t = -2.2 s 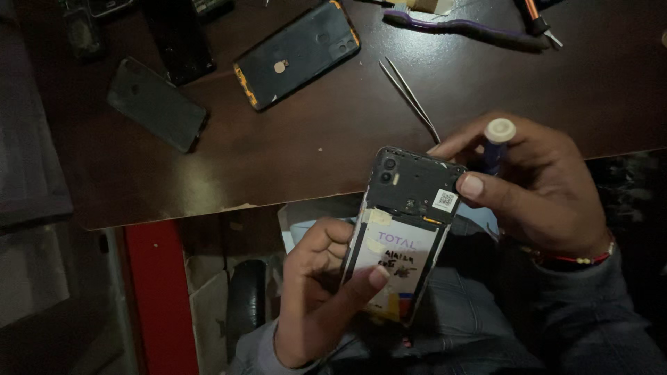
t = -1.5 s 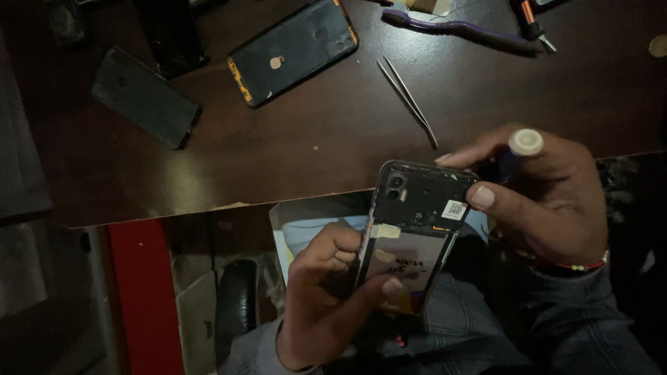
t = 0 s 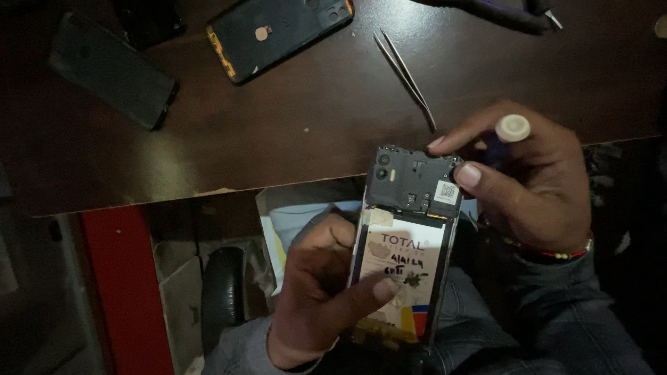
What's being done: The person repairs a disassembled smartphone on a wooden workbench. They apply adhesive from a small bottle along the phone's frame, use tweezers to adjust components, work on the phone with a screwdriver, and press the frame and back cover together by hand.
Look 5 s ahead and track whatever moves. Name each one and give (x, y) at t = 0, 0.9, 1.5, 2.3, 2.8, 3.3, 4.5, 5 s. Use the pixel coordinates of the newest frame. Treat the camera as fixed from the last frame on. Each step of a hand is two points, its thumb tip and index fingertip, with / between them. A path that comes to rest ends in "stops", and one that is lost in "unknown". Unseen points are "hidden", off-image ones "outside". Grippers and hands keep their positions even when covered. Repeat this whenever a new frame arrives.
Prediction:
opened smartphone with exposed white battery: (403, 248) (412, 224) (400, 203) (400, 198) (393, 191) (333, 154) (332, 115) (337, 116)
blue screwdriver with cream cap: (500, 146) (525, 160) (484, 182) (478, 172) (483, 161) (545, 44) (447, 45) (447, 45)
orange and black screwdriver: (544, 10) (544, 10) (544, 10) (544, 10) (544, 10) (544, 10) (544, 10) outside
left hand: (385, 278)/(375, 256) (394, 260)/(384, 241) (386, 242)/(370, 226) (387, 236)/(368, 225) (369, 229)/(361, 209) (311, 169)/(312, 148) (336, 154)/(305, 83) (337, 151)/(308, 89)
right hand: (464, 170)/(449, 152) (478, 169)/(488, 146) (450, 203)/(472, 142) (448, 192)/(461, 133) (449, 175)/(458, 121) (531, 68)/(526, 29) (534, 11)/outside outside

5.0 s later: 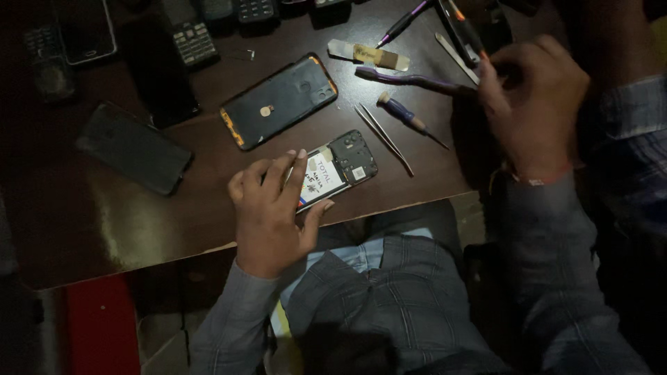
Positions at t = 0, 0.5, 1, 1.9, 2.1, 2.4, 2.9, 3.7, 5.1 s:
opened smartphone with exposed white battery: (326, 174) (312, 172) (321, 175) (321, 175) (320, 174) (318, 175) (316, 179) (320, 179) (322, 181)
orange and black screwdriver: (466, 31) (430, 171) (451, 71) (441, 90) stops
purple and black precision screwdriver: (403, 23) (403, 23) (403, 23) (411, 17) (422, 77) (445, 142) (411, 130) (398, 137) (372, 166)
purple toothbrush: (415, 81) (415, 81) (415, 81) (408, 98) (398, 108) stops
left hand: (328, 203)/(300, 154) (347, 215)/(329, 182) (302, 194)/(284, 175) (306, 196)/(283, 171) (307, 195)/(284, 170) (308, 195)/(284, 168) (322, 206)/(298, 169) (327, 209)/(303, 176) (331, 214)/(307, 178)
right hand: (485, 72)/(493, 71) (456, 178)/(463, 165) (470, 87)/(482, 86) (422, 32)/(426, 15) (441, 82)/(441, 65) (457, 143)/(454, 131) (406, 137)/(438, 93) (393, 141)/(425, 115) (367, 182)/(377, 156)

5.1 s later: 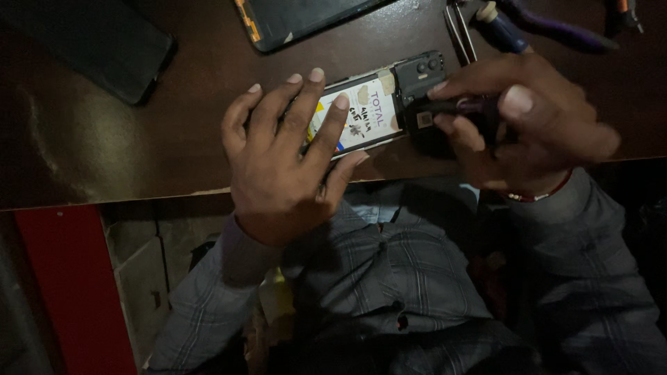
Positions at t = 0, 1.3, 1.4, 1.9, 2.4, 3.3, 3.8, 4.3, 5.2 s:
right hand: (438, 125)/(502, 95) (452, 122)/(509, 88) (460, 121)/(507, 84) (449, 128)/(496, 102) (447, 125)/(490, 95) (446, 129)/(494, 91) (451, 117)/(500, 84) (438, 120)/(496, 84) (449, 116)/(488, 81)

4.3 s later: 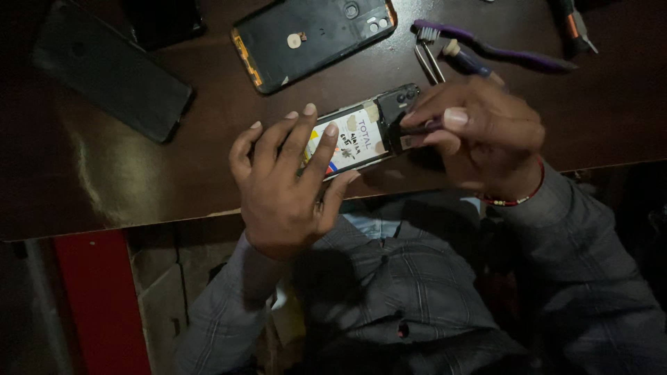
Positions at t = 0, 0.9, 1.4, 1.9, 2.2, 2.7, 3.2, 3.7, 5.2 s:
purple and black precision screwdriver: (425, 127) (429, 125) (427, 122) (422, 126) (428, 122) (425, 121) (417, 123) (439, 129) (424, 132)
right hand: (418, 142)/(456, 112) (428, 138)/(452, 109) (427, 136)/(444, 104) (418, 149)/(447, 116) (426, 135)/(450, 111) (421, 139)/(451, 109) (418, 148)/(446, 110) (449, 155)/(473, 124) (422, 136)/(435, 129)

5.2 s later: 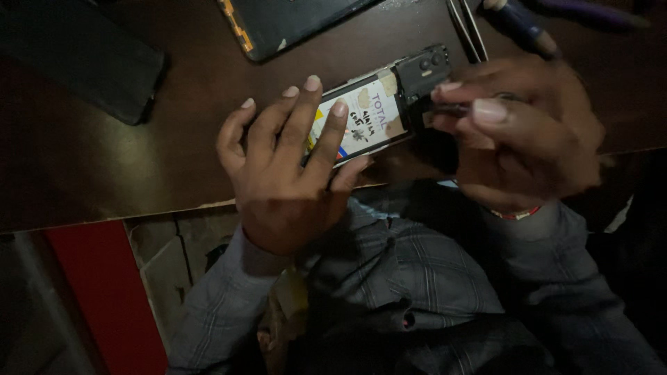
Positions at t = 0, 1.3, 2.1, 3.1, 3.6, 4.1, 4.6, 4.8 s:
opened smartphone with exposed white battery: (368, 111) (368, 108) (368, 101) (369, 97) (365, 95) (363, 96) stops
purple and black precision screwdriver: (459, 108) (601, 92) (516, 78) (487, 21) stops
left hand: (365, 157)/(340, 107) (365, 154)/(339, 106) (363, 153)/(319, 80) (339, 160)/(292, 75) (326, 165)/(282, 89) (327, 163)/(284, 95) stops
right hand: (450, 111)/(475, 104) (549, 117)/(659, 101) (518, 97)/(554, 106) (510, 66)/(514, 64) (508, 76)/(514, 75) (512, 80)/(514, 81) (509, 80)/(512, 71) (509, 74)/(514, 72)

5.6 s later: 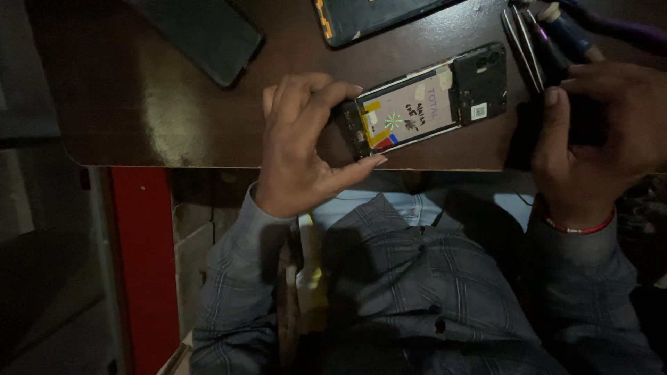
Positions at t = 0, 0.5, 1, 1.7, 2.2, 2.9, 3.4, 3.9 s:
opened smartphone with exposed white battery: (423, 104) (423, 103) (424, 102) (426, 103) (417, 97) (419, 89) (483, 107) (524, 84)
left hand: (381, 163)/(354, 93) (382, 157)/(353, 92) (382, 156)/(353, 92) (384, 159)/(356, 97) (385, 154)/(357, 72) (400, 151)/(364, 68) (416, 186)/(405, 87) (447, 170)/(435, 66)
right hand: (562, 99)/(566, 93) (562, 96)/(566, 96) (560, 101)/(566, 96) (562, 103)/(565, 99) (556, 87)/(569, 85) (436, 165)/(449, 117) (455, 165)/(484, 62) (483, 155)/(518, 19)

